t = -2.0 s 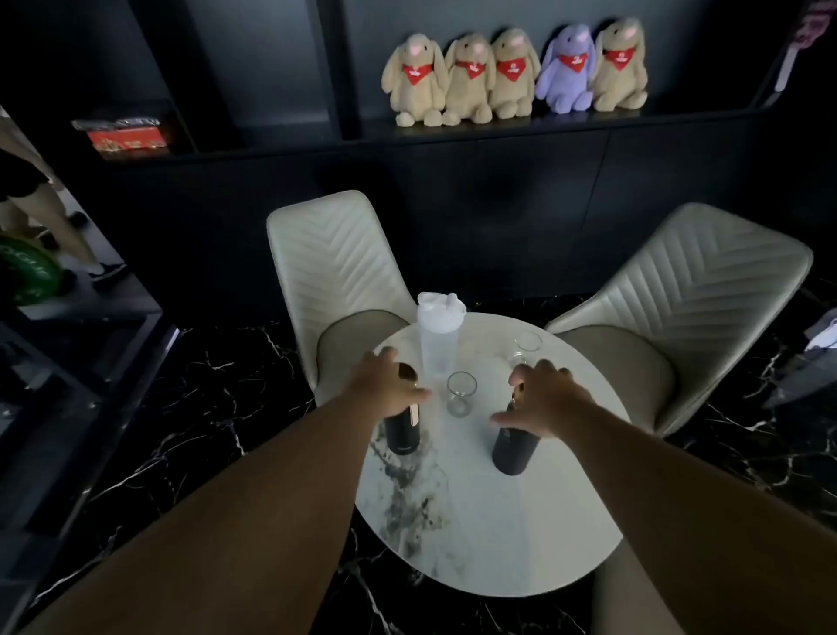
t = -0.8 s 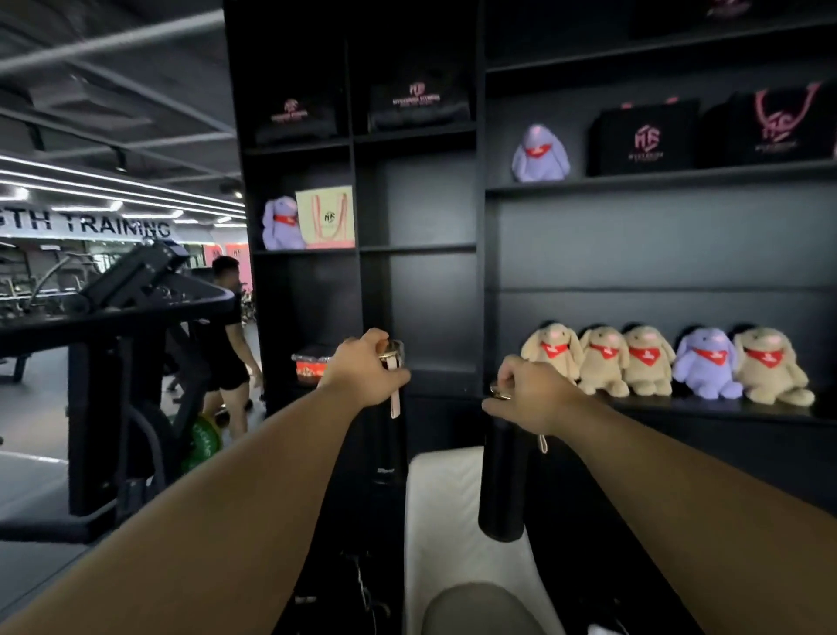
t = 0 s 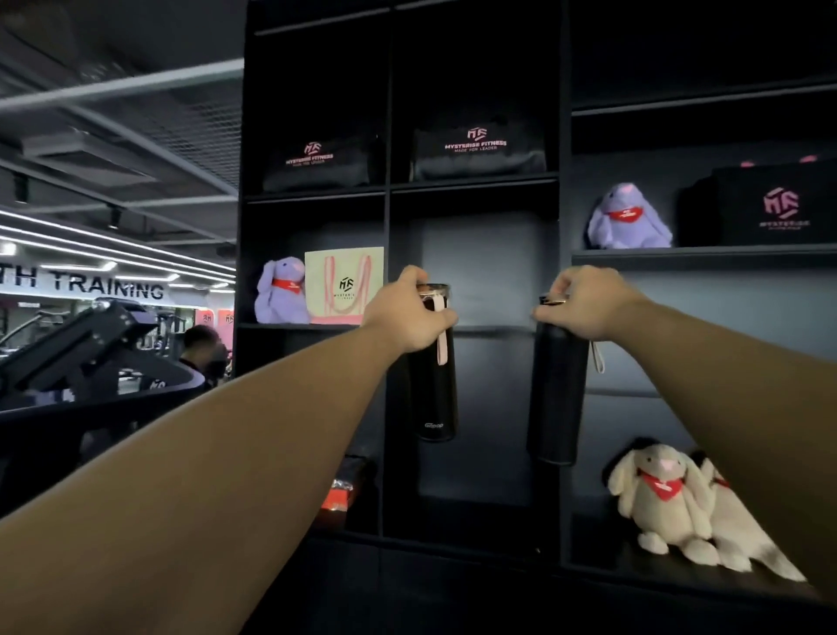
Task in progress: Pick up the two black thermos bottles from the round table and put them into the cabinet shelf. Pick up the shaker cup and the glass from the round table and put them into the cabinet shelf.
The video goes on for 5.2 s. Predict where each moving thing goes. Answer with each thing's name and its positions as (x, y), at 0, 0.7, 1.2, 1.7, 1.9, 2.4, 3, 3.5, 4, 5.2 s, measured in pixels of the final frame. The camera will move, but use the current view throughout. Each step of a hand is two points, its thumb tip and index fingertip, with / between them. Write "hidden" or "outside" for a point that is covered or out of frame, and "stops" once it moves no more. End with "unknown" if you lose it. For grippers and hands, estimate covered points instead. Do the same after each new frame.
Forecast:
black thermos with metal-rimmed lid and logo: (433, 367) (423, 287) (422, 299) (421, 303) (418, 303) (415, 302) (411, 295) stops
plain black thermos with strap: (558, 382) (431, 297) (416, 298) stops
left hand: (451, 309)/(426, 274) (432, 259)/(417, 239) (429, 272)/(418, 263) (424, 286)/(413, 270) (424, 291)/(410, 265) (429, 280)/(412, 268) (480, 283)/(469, 283) (559, 344)/(558, 354) outside unknown
right hand: (533, 313)/(555, 305) (455, 252)/(472, 248) (436, 272)/(444, 278) (427, 278)/(428, 276) (424, 281)/(431, 270) (450, 275)/(463, 267) (495, 280)/(505, 281) (642, 352)/(663, 367) unknown

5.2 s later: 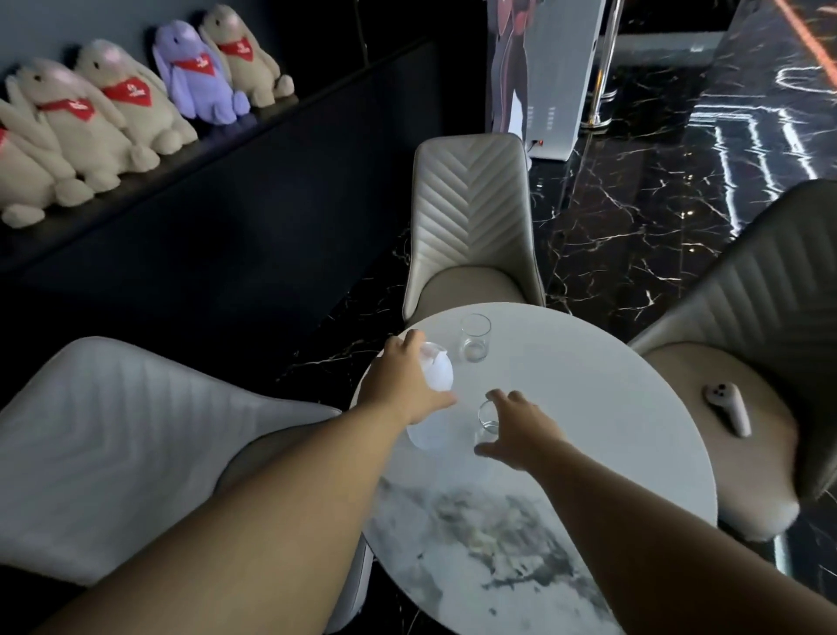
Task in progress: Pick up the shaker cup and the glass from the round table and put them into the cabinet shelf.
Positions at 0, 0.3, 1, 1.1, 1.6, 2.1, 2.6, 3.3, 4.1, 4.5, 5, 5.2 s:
small clear glass: (490, 420) (482, 404) outside hidden hidden hidden outside outside hidden hidden hidden hidden
left hand: (455, 402)/(425, 351) (428, 389)/(401, 337) unknown
right hand: (478, 446)/(490, 398) (473, 421)/(475, 379) outside unknown

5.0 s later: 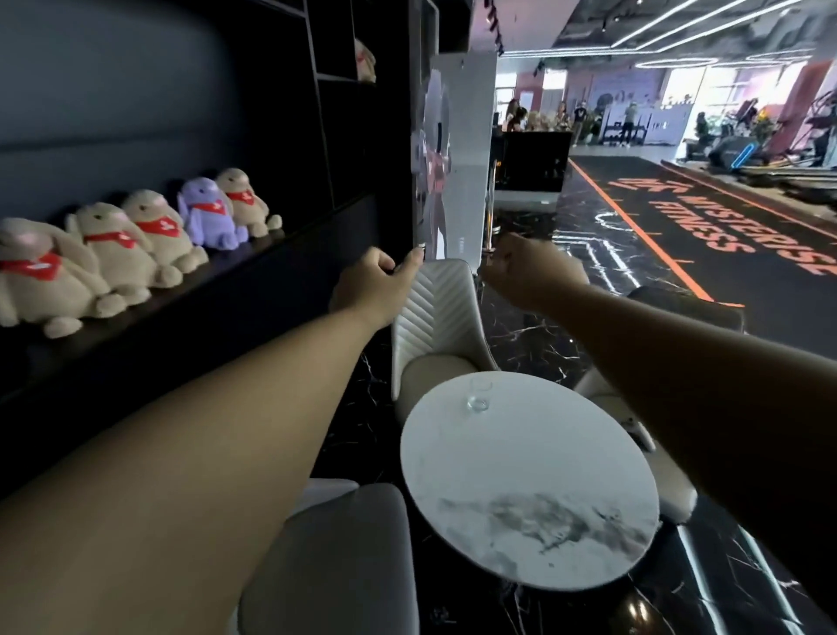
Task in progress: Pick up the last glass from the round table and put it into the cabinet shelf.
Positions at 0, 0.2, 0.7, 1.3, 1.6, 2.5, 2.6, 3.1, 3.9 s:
small clear glass: (479, 395) (479, 395) (475, 395) (444, 380) (323, 297) outside outside outside outside
left hand: (421, 247)/(400, 277) (453, 294)/(448, 325) (451, 383)/(463, 405) (411, 361)/(437, 380) (277, 273)/(326, 298) unknown
right hand: (479, 264)/(495, 258) (494, 316)/(503, 310) (475, 397)/(472, 369) (434, 372)/(430, 349) (314, 293)/(311, 267) unknown

